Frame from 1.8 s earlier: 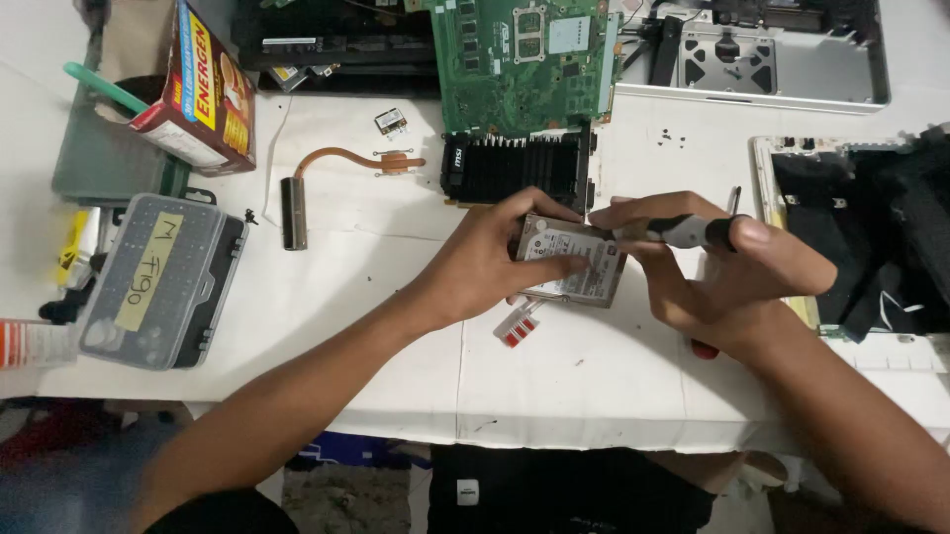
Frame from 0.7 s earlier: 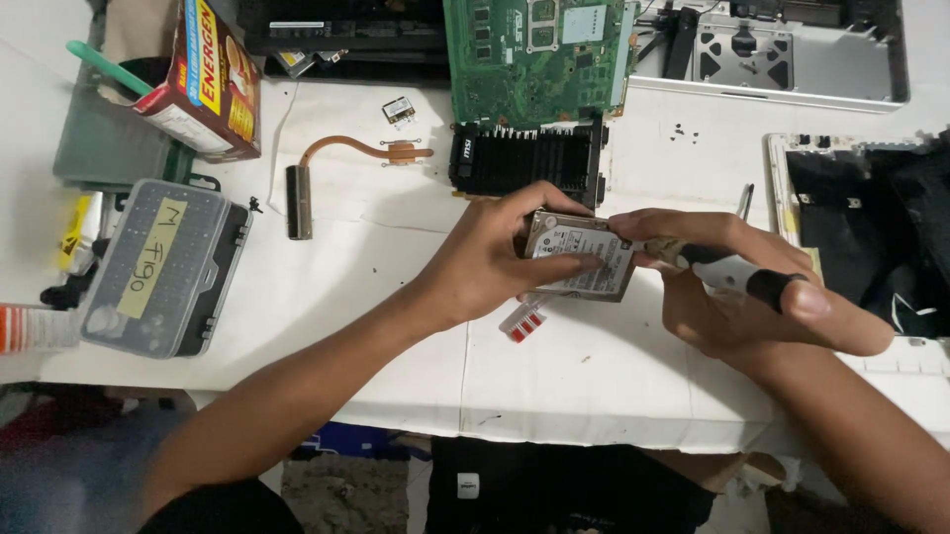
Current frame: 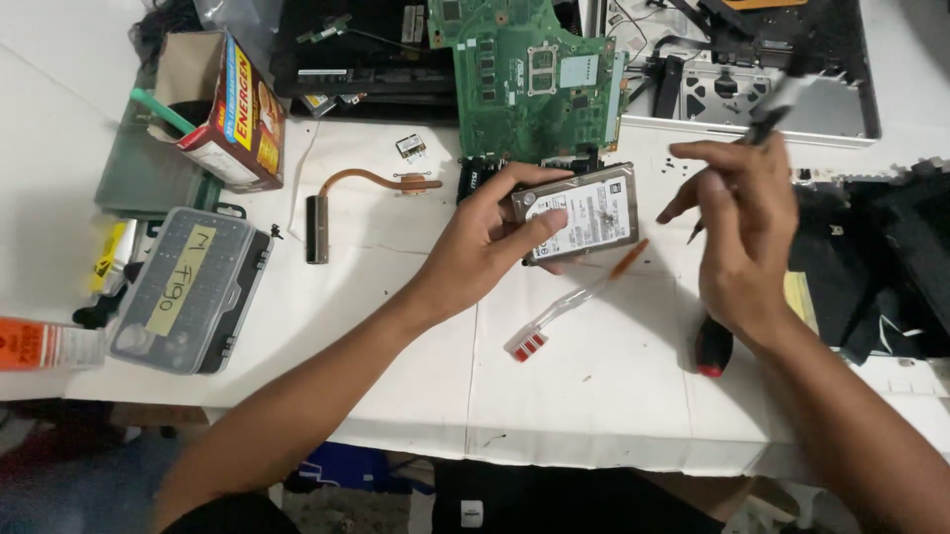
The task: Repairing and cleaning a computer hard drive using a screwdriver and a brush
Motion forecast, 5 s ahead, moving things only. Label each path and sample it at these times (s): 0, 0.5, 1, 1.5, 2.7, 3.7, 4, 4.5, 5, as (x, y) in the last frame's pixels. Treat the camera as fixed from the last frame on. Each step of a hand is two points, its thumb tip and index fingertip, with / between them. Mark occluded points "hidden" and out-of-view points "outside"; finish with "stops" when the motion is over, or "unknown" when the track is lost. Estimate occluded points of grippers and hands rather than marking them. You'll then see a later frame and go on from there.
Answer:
laptop hard drive: (579, 215) (590, 225) (591, 220) (584, 315) (584, 403) (578, 263) stops
black and white precision screwdriver: (757, 131) (665, 145) (661, 143) hidden (406, 290) (701, 251) (687, 266) (688, 257) (695, 242)
left hand: (559, 220)/(567, 182) (571, 232)/(578, 193) (561, 221)/(572, 210) (592, 323)/(623, 299) (598, 419)/(619, 383) (581, 268)/(599, 215) (578, 269)/(601, 221) (575, 276)/(600, 228) (586, 286)/(598, 224)
right hand: (710, 175)/(678, 153) (631, 210)/(635, 220) (640, 203)/(639, 228) unknown

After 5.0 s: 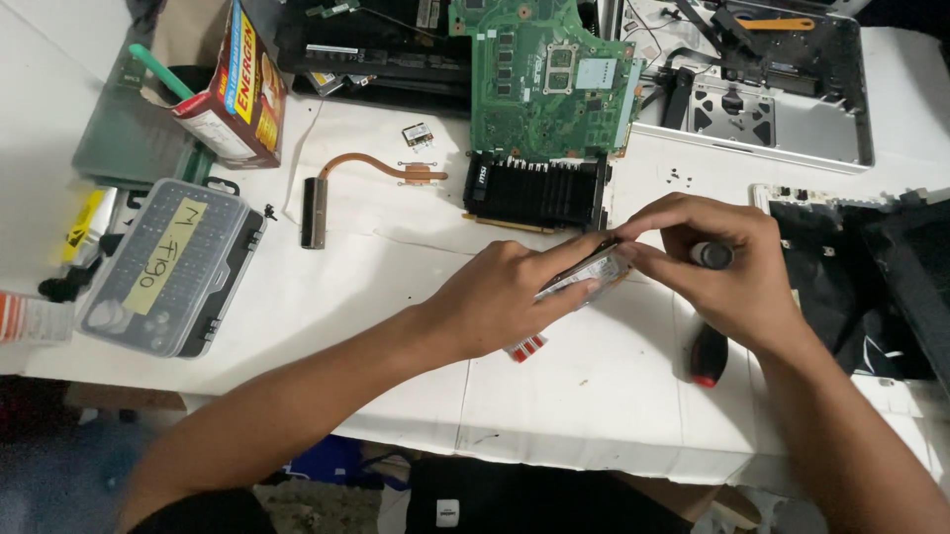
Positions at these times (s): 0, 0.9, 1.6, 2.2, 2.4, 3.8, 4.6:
laptop hard drive: (580, 271) (574, 299) (576, 301) (574, 301) (572, 297) stops
black and white precision screwdriver: (704, 254) (702, 234) (699, 230) (695, 230) (693, 230) (759, 246) (758, 241)
left hand: (590, 290)/(607, 229) (601, 300)/(599, 259) (599, 297)/(608, 247) (599, 297)/(607, 251) (597, 293)/(609, 247) (592, 284)/(616, 233) (593, 286)/(616, 238)
right hand: (621, 247)/(620, 235) (622, 257)/(624, 255) (626, 255)/(628, 259) (624, 254)/(623, 258) (635, 235)/(629, 244) (760, 248)/(707, 256) (726, 244)/(820, 233)

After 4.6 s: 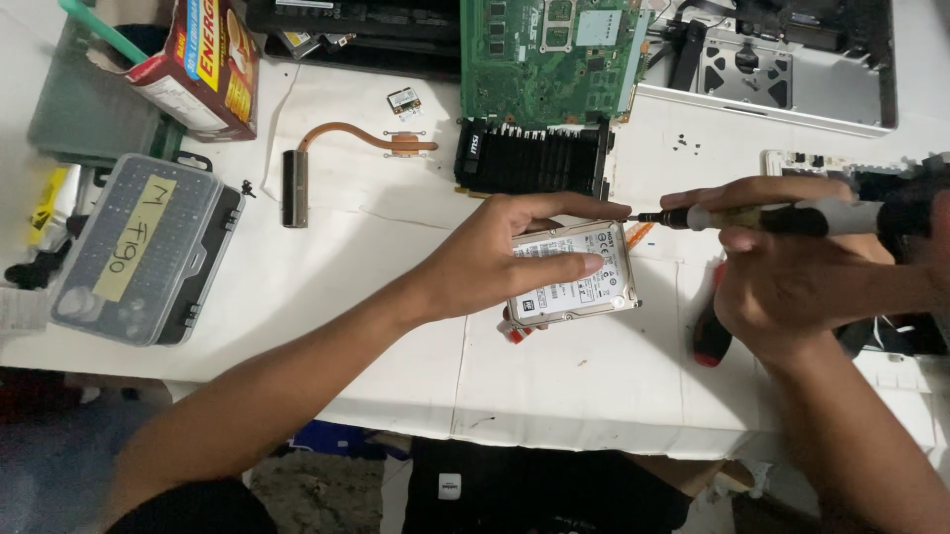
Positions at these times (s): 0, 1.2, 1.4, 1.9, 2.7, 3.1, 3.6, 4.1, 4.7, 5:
laptop hard drive: (572, 271) (562, 267) (562, 268) (564, 254) (567, 247) (574, 250) (571, 250) (570, 257) stops
black and white precision screwdriver: (779, 218) (728, 210) (719, 203) (741, 165) (673, 355) (665, 373) (652, 379) (689, 306) (700, 257) (700, 267)
left hand: (596, 268)/(621, 215) (587, 261)/(608, 211) (587, 262)/(608, 210) (586, 249)/(593, 198) (588, 237)/(599, 195) (592, 240)/(603, 194) (592, 244)/(600, 197) (594, 249)/(601, 199) (600, 260)/(615, 208) (595, 261)/(615, 205)
right hand: (742, 220)/(855, 210) (657, 218)/(779, 171) (679, 203)/(799, 199) (692, 170)/(854, 131) (675, 352)/(624, 331) (651, 364)/(615, 347) (641, 360)/(608, 345) (662, 297)/(642, 275) (637, 224)/(635, 218) (638, 224)/(639, 219)

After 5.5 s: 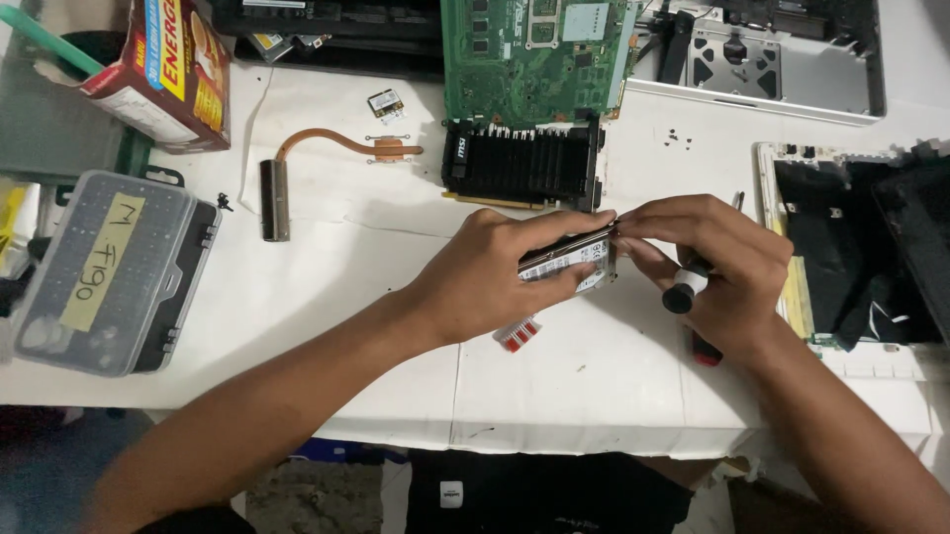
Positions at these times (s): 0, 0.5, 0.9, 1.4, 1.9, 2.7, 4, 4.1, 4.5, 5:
laptop hard drive: (566, 263) (572, 266) (570, 285) (578, 303) (578, 304) (581, 297) (573, 295) (574, 298) stops
black and white precision screwdriver: (692, 276) (704, 254) (697, 233) (688, 231) (684, 234) (687, 211) (778, 147) (780, 173) (759, 237) (738, 239)
left hand: (578, 273)/(606, 216) (584, 281)/(610, 228) (595, 297)/(602, 240) (602, 301)/(611, 243) (605, 301)/(618, 247) (607, 290)/(624, 240) (600, 291)/(615, 247) (599, 293)/(613, 249) (602, 296)/(620, 255) (600, 297)/(618, 255)
right hand: (621, 240)/(628, 231) (627, 245)/(631, 239) (625, 249)/(630, 247) (630, 252)/(631, 249) (631, 250)/(636, 252) (680, 203)/(651, 172) (755, 175)/(917, 75) (745, 194)/(945, 99) (734, 231)/(906, 220) (711, 248)/(868, 227)

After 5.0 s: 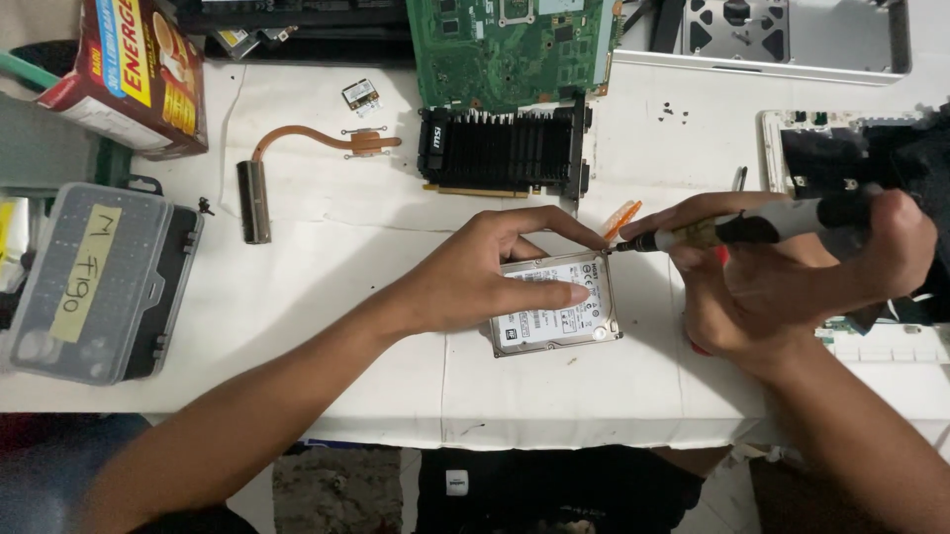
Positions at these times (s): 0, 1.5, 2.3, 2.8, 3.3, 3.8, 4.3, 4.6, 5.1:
laptop hard drive: (554, 303) (546, 296) (547, 299) (544, 293) (541, 283) (543, 284) (546, 282) (541, 277) (542, 273)
black and white precision screwdriver: (735, 228) (708, 232) (702, 246) (700, 246) (685, 243) (688, 240) (681, 249) (677, 257) (697, 245)
left hand: (585, 296)/(606, 249) (578, 287)/(597, 246) (580, 290)/(598, 246) (575, 285)/(592, 238) (571, 278)/(585, 229) (573, 282)/(586, 233) (570, 280)/(586, 232) (569, 277)/(584, 228) (572, 271)/(583, 219)
right hand: (708, 237)/(878, 213) (688, 261)/(691, 235) (743, 251)/(682, 236) (654, 257)/(734, 221) (704, 247)/(667, 232) (653, 221)/(741, 222) (620, 249)/(705, 251) (656, 254)/(693, 246) (735, 255)/(633, 228)

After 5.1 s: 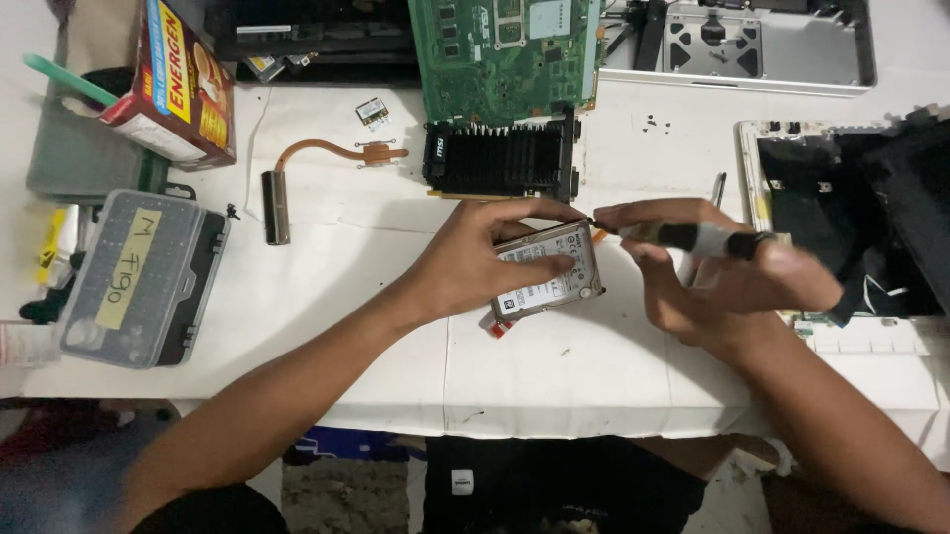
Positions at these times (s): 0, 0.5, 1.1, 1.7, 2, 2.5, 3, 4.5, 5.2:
laptop hard drive: (543, 268) (567, 221) (587, 212) (561, 195) (565, 203) (565, 207) (563, 211) (500, 193) (501, 179)
black and white precision screwdriver: (680, 237) (634, 163) (707, 155) (712, 145) (729, 166) (653, 193) (639, 188) (610, 315) (609, 303)
left hand: (570, 266)/(580, 219) (566, 245)/(571, 152) (563, 230)/(567, 185) (543, 207)/(540, 146) (551, 230)/(550, 155) (547, 235)/(548, 159) (548, 234)/(548, 159) (522, 170)/(511, 158) (515, 162)/(500, 166)
right hand: (713, 244)/(624, 224) (605, 212)/(607, 209) (635, 210)/(645, 199) (661, 198)/(638, 176) (694, 195)/(644, 182) (652, 207)/(597, 201) (647, 202)/(591, 196) (676, 322)/(626, 299) (741, 301)/(730, 292)

